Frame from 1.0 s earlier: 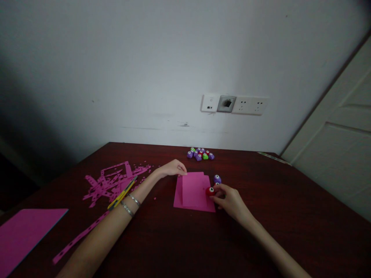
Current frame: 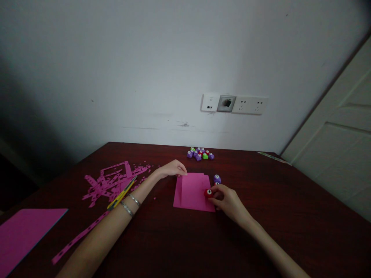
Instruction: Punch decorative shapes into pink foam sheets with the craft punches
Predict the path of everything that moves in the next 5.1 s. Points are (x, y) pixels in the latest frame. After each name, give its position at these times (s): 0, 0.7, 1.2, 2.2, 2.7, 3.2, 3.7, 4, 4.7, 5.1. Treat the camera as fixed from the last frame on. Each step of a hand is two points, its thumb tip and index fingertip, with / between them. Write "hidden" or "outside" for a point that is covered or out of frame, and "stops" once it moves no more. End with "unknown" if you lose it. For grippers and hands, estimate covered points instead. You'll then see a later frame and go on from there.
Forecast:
left hand: (187, 176)/(186, 176) (187, 175)/(187, 176) (189, 178)/(188, 178) (193, 208)/(201, 181) (194, 209)/(200, 182) (202, 177)/(196, 186) (212, 190)/(201, 199) (212, 198)/(200, 203) stops
right hand: (210, 198)/(209, 194) (210, 198)/(208, 195) (208, 202)/(206, 199) (211, 203)/(206, 197) (210, 203)/(206, 196) (204, 191)/(216, 207) (202, 192)/(215, 204) (202, 193)/(215, 203) (202, 196)/(216, 202) (200, 196)/(215, 202)

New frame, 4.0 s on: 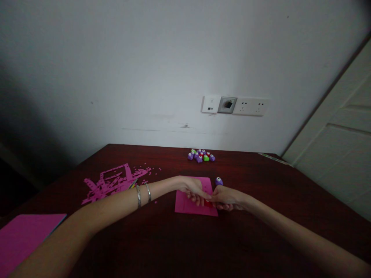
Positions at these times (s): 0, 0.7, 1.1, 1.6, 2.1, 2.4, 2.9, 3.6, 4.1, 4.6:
small pink foam sheet: (194, 201) (194, 201) (194, 201) (195, 196) (196, 194) (195, 195) (196, 194) (200, 186) stops
red craft punch: (208, 202) (209, 203) (209, 203) (208, 202) (208, 201) (208, 202) (209, 201) (215, 193) (213, 194) (212, 195)
left hand: (215, 202)/(202, 207) (214, 202)/(203, 206) (215, 203)/(202, 206) (198, 194)/(195, 187) (197, 202)/(196, 189) (197, 202)/(196, 189) (198, 199)/(196, 189) (196, 177)/(194, 183) (195, 181)/(191, 185) (194, 181)/(191, 184)
right hand: (204, 197)/(217, 207) (204, 200)/(219, 206) (202, 200)/(218, 206) (207, 197)/(217, 204) (211, 203)/(212, 197) (212, 207)/(209, 200) (212, 206)/(209, 201) (216, 199)/(214, 190) stops

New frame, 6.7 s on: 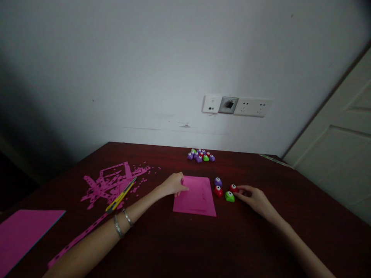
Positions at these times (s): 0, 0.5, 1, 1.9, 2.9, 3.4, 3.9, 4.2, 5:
purple craft punch: (190, 156) (190, 156) (190, 156) (191, 156) (193, 167) (195, 175) (201, 182) (204, 185) (219, 195)
left hand: (188, 190)/(185, 184) (188, 186)/(186, 183) (189, 160)/(183, 156) (192, 159)/(187, 157) (194, 170)/(190, 166) (196, 178)/(192, 174) (202, 185)/(198, 180) (201, 187)/(201, 182) (188, 184)/(188, 181)
right hand: (235, 193)/(234, 190) (246, 184)/(244, 186) (243, 186)/(242, 190) (243, 186)/(242, 190) (242, 188)/(241, 192) (246, 186)/(245, 189) (205, 186)/(205, 184) (203, 186)/(204, 185) (219, 192)/(218, 194)

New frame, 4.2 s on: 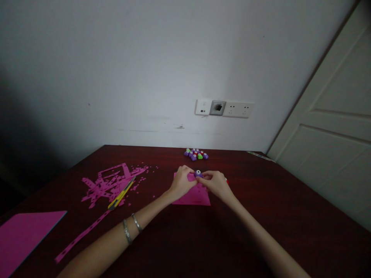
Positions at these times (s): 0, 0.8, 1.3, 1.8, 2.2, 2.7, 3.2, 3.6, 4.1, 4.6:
purple craft punch: (198, 175) (211, 182) (210, 185) (207, 189) (207, 189) (207, 189) (207, 189) (206, 189) stops
left hand: (196, 180)/(196, 175) (184, 179)/(184, 176) (184, 183)/(182, 177) (183, 183)/(184, 175) (182, 175)/(183, 176) stops
right hand: (198, 178)/(199, 178) (211, 182)/(211, 185) (210, 189)/(209, 190) (209, 192)/(208, 193) (209, 192)/(208, 192) (208, 192)/(208, 192) (208, 193)/(207, 191) stops

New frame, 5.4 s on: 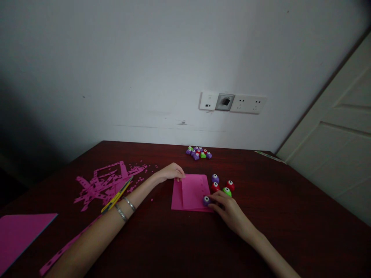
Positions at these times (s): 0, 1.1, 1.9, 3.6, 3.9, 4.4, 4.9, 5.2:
left hand: (185, 178)/(185, 178) (198, 210)/(201, 186) (201, 209)/(203, 184) (216, 201)/(200, 210) (214, 200)/(200, 211) (213, 201)/(201, 206) (196, 207)/(191, 198) (194, 207)/(192, 197)
right hand: (210, 203)/(205, 201) (211, 204)/(205, 201) (211, 205)/(207, 200) (202, 200)/(215, 210) (203, 201)/(216, 209) (202, 199)/(217, 207) (202, 199)/(216, 212) (205, 198)/(217, 209)

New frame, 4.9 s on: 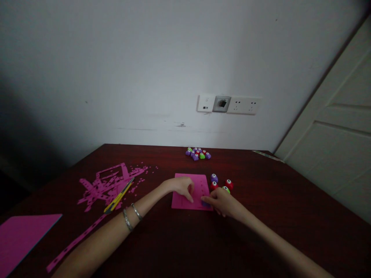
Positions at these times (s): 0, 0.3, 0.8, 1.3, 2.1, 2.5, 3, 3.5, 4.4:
purple craft punch: (205, 202) (205, 201) (206, 202) (211, 204) (231, 200) stops
left hand: (196, 205)/(190, 197) (194, 205)/(191, 196) (193, 204)/(191, 196) (193, 203)/(191, 196) (193, 204)/(190, 195) (193, 204)/(190, 196) (196, 198)/(191, 191) (187, 155)/(185, 153) (188, 155)/(188, 153)
right hand: (201, 197)/(214, 209) (204, 196)/(216, 206) (209, 205)/(205, 199) (214, 206)/(212, 203) (234, 203)/(231, 200) (238, 189)/(241, 195) (242, 185)/(245, 193) stops

